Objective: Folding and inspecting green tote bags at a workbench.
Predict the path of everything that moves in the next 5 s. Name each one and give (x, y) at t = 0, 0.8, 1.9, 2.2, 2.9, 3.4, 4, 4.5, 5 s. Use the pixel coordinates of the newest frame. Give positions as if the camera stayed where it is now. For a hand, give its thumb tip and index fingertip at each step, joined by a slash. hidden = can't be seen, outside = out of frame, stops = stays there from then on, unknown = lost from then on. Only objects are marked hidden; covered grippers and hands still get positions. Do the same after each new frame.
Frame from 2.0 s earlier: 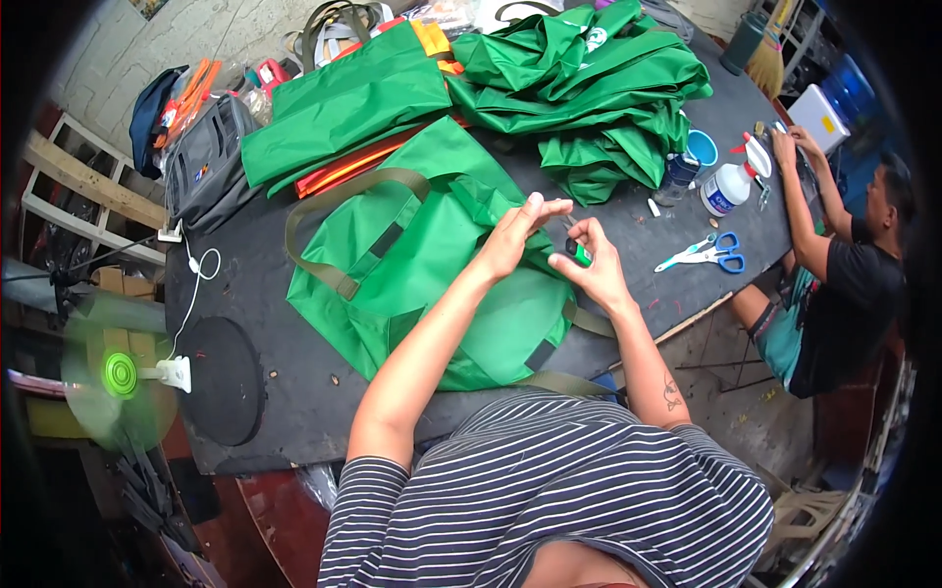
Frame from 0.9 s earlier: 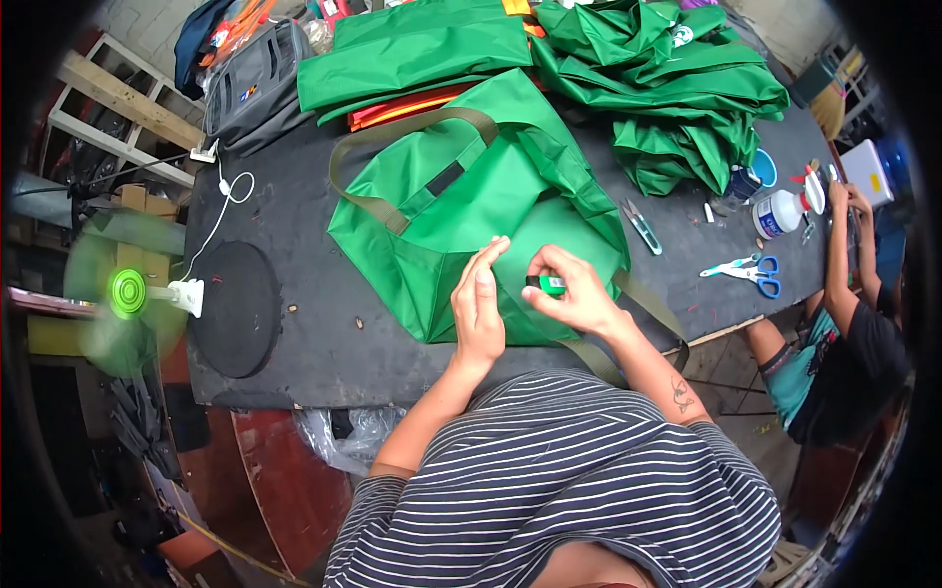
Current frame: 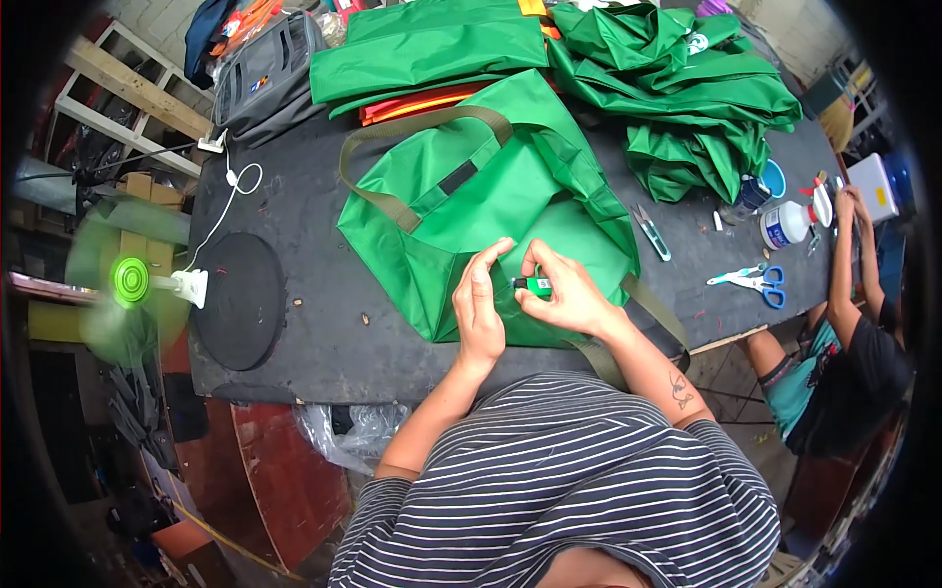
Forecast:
green tote bag with olive handles: (486, 209) (485, 214) (487, 212) (488, 213) (486, 211) (490, 214) (490, 214) (490, 214) (478, 229)
green lighter: (534, 285) (535, 280) (549, 267) (531, 258) (528, 261) (513, 241) (626, 203) (690, 245) (690, 245)
teal thread snips: (652, 234) (652, 234) (652, 234) (652, 234) (652, 234) (652, 234) (652, 234) (652, 232) (553, 197)
left hand: (478, 269)/(503, 247) (516, 299)/(500, 263) (517, 300)/(495, 266) (501, 291)/(483, 262) (500, 293)/(480, 261) (472, 276)/(428, 245) (435, 267)/(423, 238) (440, 263)/(437, 255) (417, 295)/(415, 293)
right hand: (522, 295)/(533, 271) (526, 295)/(536, 269) (528, 274)/(543, 258) (514, 263)/(525, 247) (513, 264)/(523, 253) (497, 247)/(515, 228) (609, 204)/(624, 181) (647, 249)/(659, 230) (583, 207)/(583, 181)

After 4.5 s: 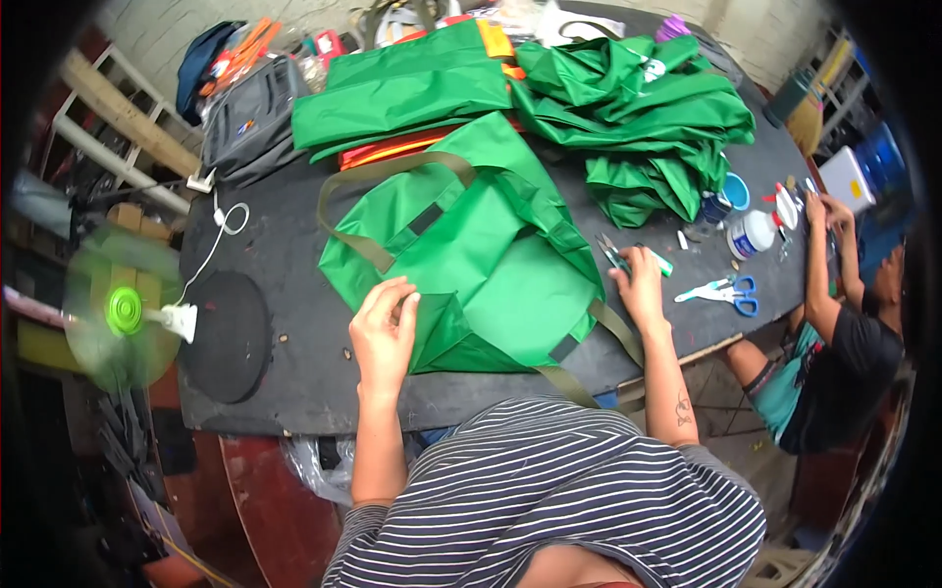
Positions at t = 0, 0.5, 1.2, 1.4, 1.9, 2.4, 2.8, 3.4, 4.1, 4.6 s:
green tote bag with olive handles: (464, 253) (448, 264) (443, 259) (442, 259) (436, 264) (448, 260) stops
green lighter: (661, 265) (661, 265) (661, 265) (661, 265) (661, 265) (661, 265) (649, 253) (429, 309) (482, 277) (588, 275)
teal thread snips: (614, 256) (507, 228) (421, 313) (422, 313) (426, 314) (609, 228) (630, 277) stops
left hand: (414, 297)/(411, 289) (394, 326)/(391, 324) (397, 323)/(397, 312) (399, 322)/(398, 312) (403, 321)/(400, 314) (336, 333)/(300, 312) (381, 301)/(398, 267) (384, 295)/(422, 272) (435, 309)/(435, 280) (444, 402)/(422, 364)
right hand: (615, 273)/(625, 254) (543, 237)/(542, 213) (443, 312)/(437, 298) (443, 313)/(439, 299) (444, 314)/(440, 300) (604, 234)/(611, 226) (637, 252)/(649, 237) (428, 317)/(436, 284) (466, 289)/(485, 259) (580, 280)/(586, 244)

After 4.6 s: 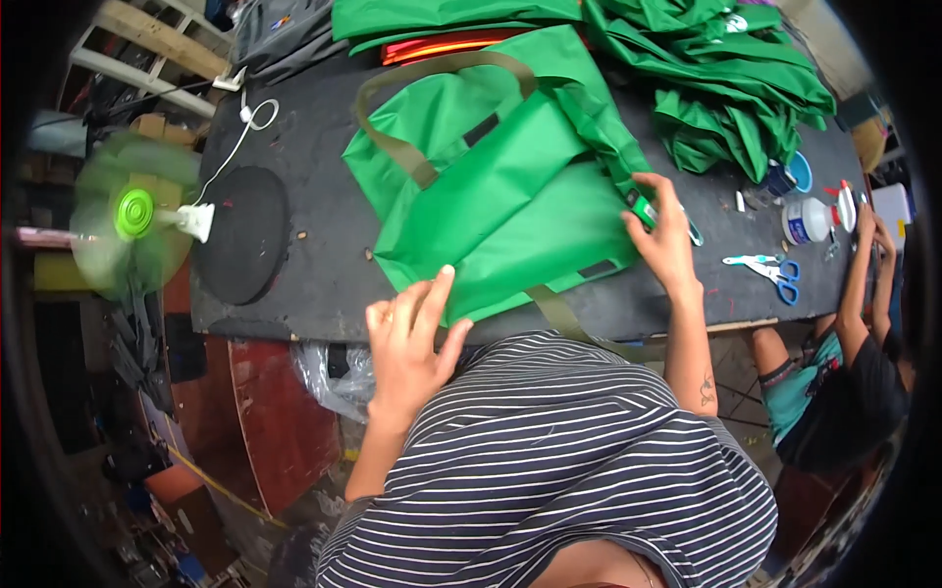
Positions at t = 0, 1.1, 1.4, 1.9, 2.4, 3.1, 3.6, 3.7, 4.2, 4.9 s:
green tote bag with olive handles: (497, 179) (500, 169) (507, 176) (424, 150) outside outside (444, 94) (445, 89) (456, 164) (463, 188)
green lighter: (643, 209) (680, 249) stops
left hand: (468, 320)/(450, 274) (360, 179)/(341, 148) (360, 178)/(349, 143) (251, 147)/(234, 111) unknown
right hand: (632, 214)/(645, 176) (623, 133)/(608, 107) (668, 102)/(647, 102) (552, 8)/(565, 7) unknown

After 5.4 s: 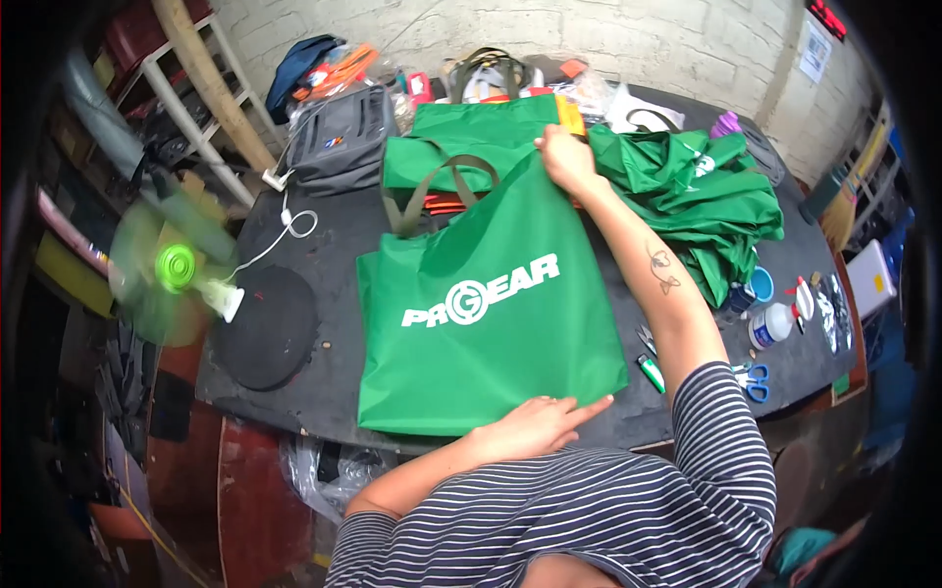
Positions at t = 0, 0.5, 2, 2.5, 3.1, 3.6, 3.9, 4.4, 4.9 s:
green tote bag with olive handles: (493, 316) (474, 327) (424, 121) (493, 300) (495, 327) (484, 350) (488, 345) (494, 353) (498, 348)
left hand: (567, 428)/(605, 389) (389, 436)/(374, 417) (148, 67)/(162, 52) (364, 406)/(357, 365) (367, 394)/(363, 388) (355, 398)/(359, 404) (366, 409)/(364, 405) (387, 403)/(383, 415) (403, 409)/(389, 417)
right hand: (535, 142)/(549, 138) (433, 286)/(431, 265) outside (623, 388)/(639, 330) (624, 371)/(629, 366) (642, 375)/(637, 375) (613, 390)/(620, 390) (616, 372)/(625, 379) (556, 399)/(566, 357)

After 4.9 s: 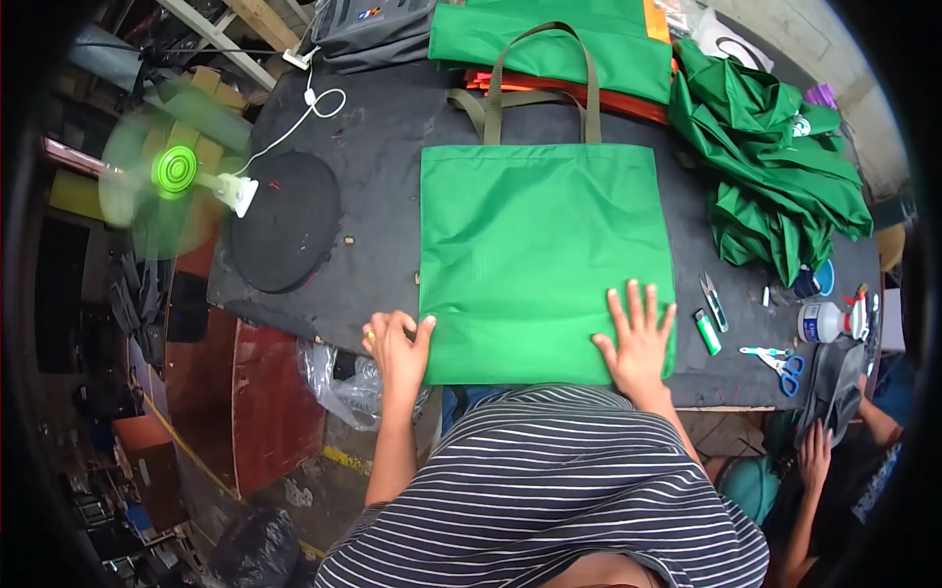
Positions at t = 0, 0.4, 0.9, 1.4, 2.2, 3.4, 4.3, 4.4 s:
left hand: (428, 322)/(411, 330) (545, 340)/(541, 292) (524, 267)/(512, 220) (408, 88)/(437, 88) outside (532, 240)/(578, 185) (402, 291)/(390, 285) (418, 322)/(402, 327)
right hand: (599, 334)/(619, 288) (577, 338)/(591, 289) (551, 333)/(563, 282) (540, 334)/(549, 284) unknown

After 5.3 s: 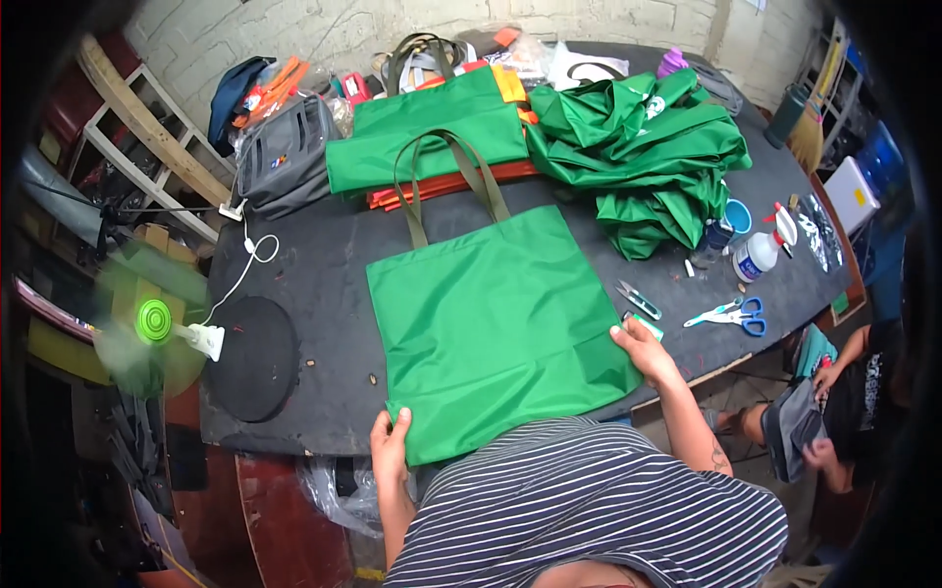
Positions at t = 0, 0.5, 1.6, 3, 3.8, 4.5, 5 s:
green tote bag with olive handles: (497, 331) (465, 318) (432, 128) stops
green tote bag with olive handles: hidden hidden hidden (591, 11) (461, 338) (463, 344) (468, 341)
left hand: (404, 411)/(402, 415) (241, 322)/(257, 317) (344, 161)/(345, 149) (440, 290)/(416, 267) (374, 329)/(364, 313) (460, 283)/(455, 281) (452, 281)/(445, 268)
right hand: (610, 330)/(620, 335) (633, 223)/(615, 196) (508, 117)/(511, 116) outside (562, 249)/(564, 248) (519, 291)/(521, 262) (504, 292)/(507, 281)

